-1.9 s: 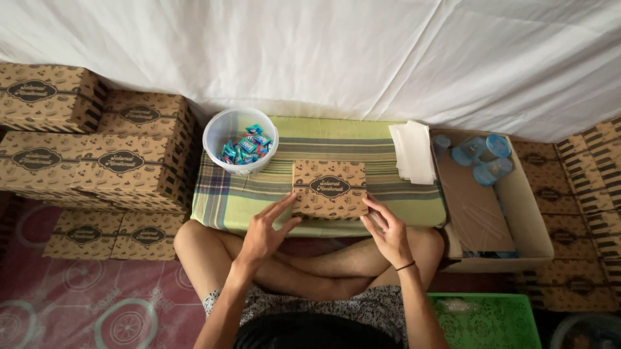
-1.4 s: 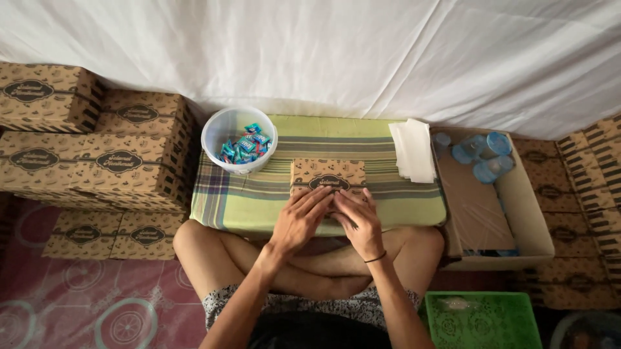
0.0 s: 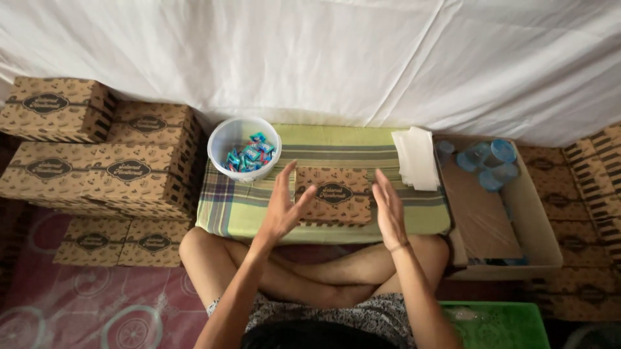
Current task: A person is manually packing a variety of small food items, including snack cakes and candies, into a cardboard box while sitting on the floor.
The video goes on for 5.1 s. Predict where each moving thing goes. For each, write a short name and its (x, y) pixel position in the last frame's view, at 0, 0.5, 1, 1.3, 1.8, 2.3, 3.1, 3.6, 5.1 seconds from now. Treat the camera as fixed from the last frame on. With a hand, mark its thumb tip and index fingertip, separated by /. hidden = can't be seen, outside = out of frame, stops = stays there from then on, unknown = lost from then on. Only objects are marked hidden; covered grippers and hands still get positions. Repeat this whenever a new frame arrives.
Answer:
brown patterned cardboard snack box: (334, 195) (334, 196) (335, 194) (335, 194) (333, 193) (330, 193) (329, 194) (281, 219) (127, 123)
left hand: (318, 188)/(295, 161) (330, 171)/(328, 165) (335, 165)/(331, 168) (334, 167)/(333, 166) (322, 215)/(303, 180) (328, 222)/(329, 208) (311, 224)/(293, 192) (283, 268)/(232, 241) (169, 156)/(116, 135)
right hand: (374, 183)/(377, 167) (350, 169)/(350, 166) (342, 164)/(343, 167) (346, 165)/(344, 167) (358, 200)/(371, 186) (337, 220)/(342, 199) (362, 210)/(367, 190) (313, 248)/(321, 219) (348, 215)/(349, 197)

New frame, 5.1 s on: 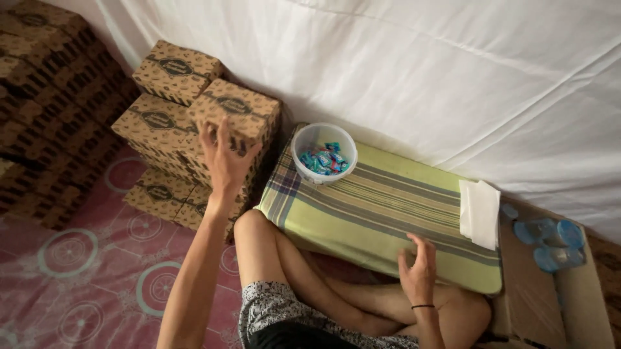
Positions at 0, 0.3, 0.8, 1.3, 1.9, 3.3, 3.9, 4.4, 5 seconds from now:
brown patterned cardboard snack box: (234, 109) (244, 92) (242, 88) (246, 92) stops
brown patterned cardboard snack box: outside outside outside outside outside outside outside outside (470, 242)
left hand: (260, 146)/(228, 117) (269, 127)/(235, 97) (270, 125)/(233, 97) (342, 227)/(347, 220) (402, 248)/(401, 243) (400, 245)/(404, 241) (401, 248)/(405, 245) (406, 248)/(409, 245) (410, 290)/(409, 237)
right hand: (402, 253)/(409, 235) (403, 252)/(409, 235) (402, 251)/(406, 235) (408, 254)/(409, 240) (417, 261)/(424, 244) outside outside outside (441, 278)/(463, 276)

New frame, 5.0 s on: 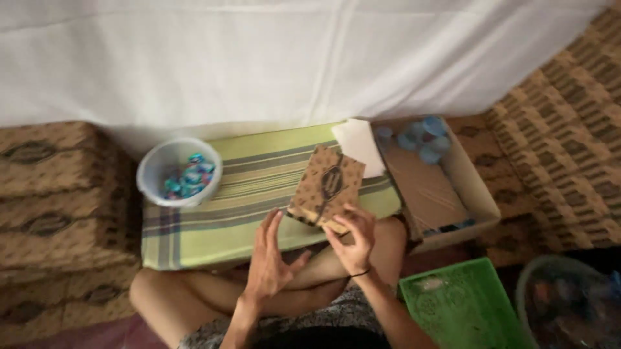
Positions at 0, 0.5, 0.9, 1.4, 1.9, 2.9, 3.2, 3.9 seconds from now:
brown patterned cardboard snack box: (329, 186) (267, 213) (264, 214) (273, 212) (260, 214) (266, 214) stops
left hand: (308, 254)/(280, 213) (279, 252)/(244, 209) (265, 256)/(243, 202) (243, 173)/(230, 160) (252, 172)/(241, 166) (268, 190)/(274, 192) (267, 190)/(271, 191) (262, 192)/(271, 193)
right hand: (326, 228)/(336, 218) (287, 257)/(290, 245) (308, 236)/(331, 208) (317, 240)/(322, 220) (304, 208)/(304, 183) (293, 191)/(285, 187) stops

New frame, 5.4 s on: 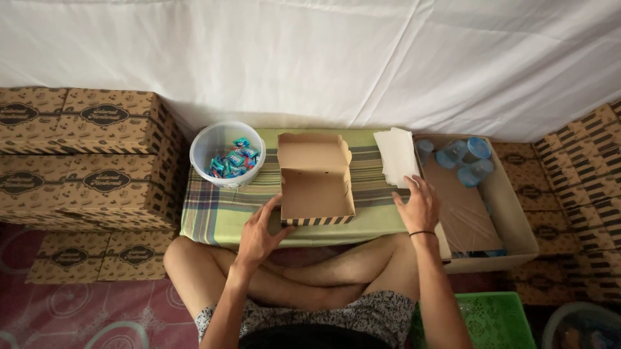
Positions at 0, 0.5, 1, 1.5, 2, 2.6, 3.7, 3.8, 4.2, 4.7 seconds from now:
white paper napkin: (399, 157) (413, 163) (406, 186) (353, 219) (327, 221) (327, 228) (335, 226) (327, 237) stops
left hand: (296, 229)/(279, 192) (294, 230)/(278, 192) (325, 243)/(308, 202) (340, 229)/(326, 197) (319, 223)/(307, 220) (314, 223)/(304, 217) (316, 245)/(307, 225) (317, 247)/(310, 230) (310, 248)/(308, 231) (312, 243)/(309, 226)
right hand: (393, 194)/(403, 179) (427, 182)/(427, 180) (446, 188)/(434, 185) (399, 192)/(386, 194) (361, 213)/(371, 193) (368, 213)/(376, 193) (360, 221)/(365, 204) (360, 226)/(359, 221) (367, 245)/(350, 231) (353, 223)/(357, 204)

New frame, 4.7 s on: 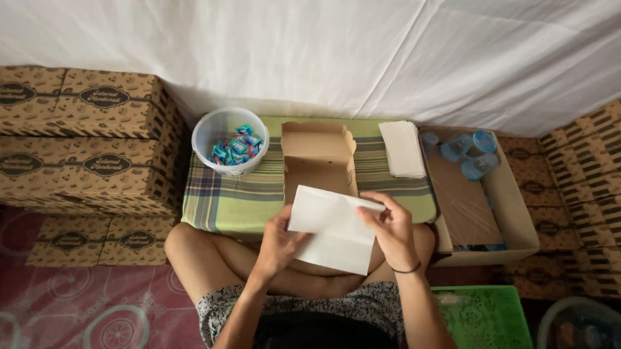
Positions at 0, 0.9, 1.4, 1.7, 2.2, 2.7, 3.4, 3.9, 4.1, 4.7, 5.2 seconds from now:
white paper napkin: (335, 229) (326, 205) (326, 178) (324, 176) (322, 177) (320, 179) (322, 180) (322, 184) stops
left hand: (315, 231)/(312, 214) (303, 185)/(294, 195) (295, 161)/(289, 150) (296, 159)/(292, 152) (297, 163)/(293, 159) (293, 163)/(290, 152) (300, 184)/(310, 177) (301, 195)/(307, 182) (305, 188)/(308, 184) (302, 196)/(308, 184) (297, 196)/(311, 179)
right hand: (357, 212)/(362, 193) (350, 206)/(365, 178) (347, 178)/(362, 148) (343, 180)/(355, 144) (346, 174)/(350, 160) (343, 182)/(340, 180) (337, 186)/(336, 177) (339, 195)/(336, 180) (340, 197)/(336, 182) (346, 192)/(332, 179) (343, 192)/(333, 180)

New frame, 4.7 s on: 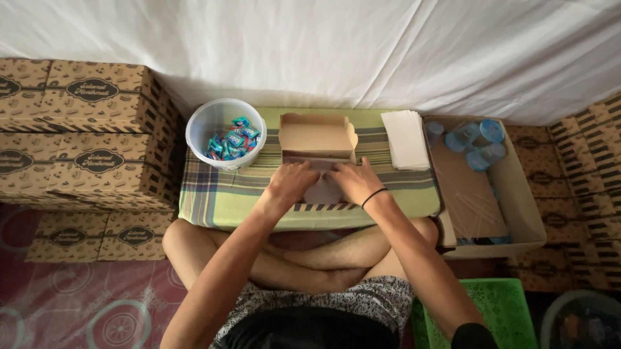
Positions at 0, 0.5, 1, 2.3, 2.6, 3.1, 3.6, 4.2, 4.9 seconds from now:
left hand: (301, 192)/(307, 180) (295, 193)/(310, 175) (298, 199)/(308, 180) (296, 197)/(301, 174) (299, 198)/(295, 173) (297, 195)/(292, 176) (294, 179)/(298, 177) (306, 224)/(293, 172) (302, 216)/(283, 174)
right hand: (345, 188)/(331, 175) (342, 188)/(332, 176) (346, 194)/(331, 178) (337, 183)/(337, 173) (337, 185)/(341, 176) (336, 186)/(341, 176) (340, 193)/(342, 178) (409, 171)/(414, 161) (444, 143)/(434, 118)

